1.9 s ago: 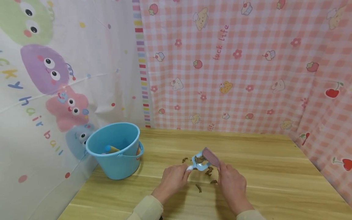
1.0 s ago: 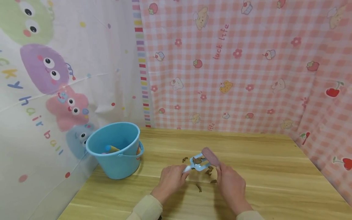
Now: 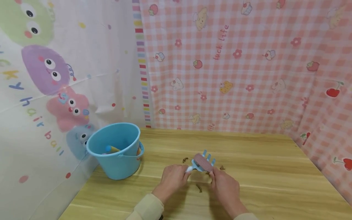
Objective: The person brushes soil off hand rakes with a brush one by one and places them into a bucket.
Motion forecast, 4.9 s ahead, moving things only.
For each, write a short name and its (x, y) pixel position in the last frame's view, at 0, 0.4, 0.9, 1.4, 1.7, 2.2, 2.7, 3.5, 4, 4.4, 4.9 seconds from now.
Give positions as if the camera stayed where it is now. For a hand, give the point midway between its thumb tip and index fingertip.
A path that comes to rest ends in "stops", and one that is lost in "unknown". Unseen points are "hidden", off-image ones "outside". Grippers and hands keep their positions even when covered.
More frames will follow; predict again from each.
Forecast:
pink brush: (205, 164) (209, 164) (210, 161) (209, 165) (211, 164) (217, 160) (213, 164) (206, 165) (221, 162) (203, 165) (213, 165)
right hand: (208, 169) (212, 167) (213, 166) (213, 170) (215, 168) (218, 165) (217, 168) (211, 169) (224, 167) (208, 169) (217, 168)

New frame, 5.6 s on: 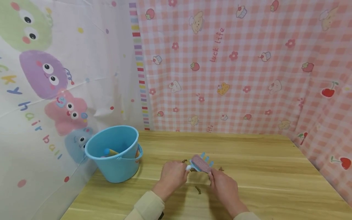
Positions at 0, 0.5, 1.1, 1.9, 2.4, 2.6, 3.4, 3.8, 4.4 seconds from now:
light blue hand rake: (195, 166) (191, 162) (177, 142) (132, 126) (113, 130) (112, 134) (117, 147) (120, 151) (120, 152)
pink brush: (203, 166) (224, 159) (242, 167) (244, 169) (243, 169) (243, 169) (241, 170) (241, 170) (238, 170)
left hand: (184, 170) (180, 166) (168, 147) (125, 130) (107, 133) (104, 137) (111, 142) (117, 144) (122, 141)
right hand: (208, 171) (227, 166) (243, 174) (245, 176) (245, 176) (245, 176) (243, 177) (243, 177) (240, 178)

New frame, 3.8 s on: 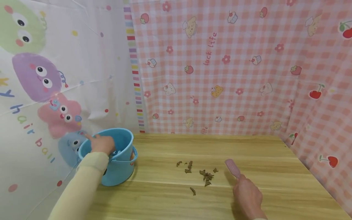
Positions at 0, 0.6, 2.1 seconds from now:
pink brush: (234, 170) (232, 170) (212, 158)
left hand: (111, 147) (116, 143) (151, 141)
right hand: (236, 177) (233, 178) (214, 165)

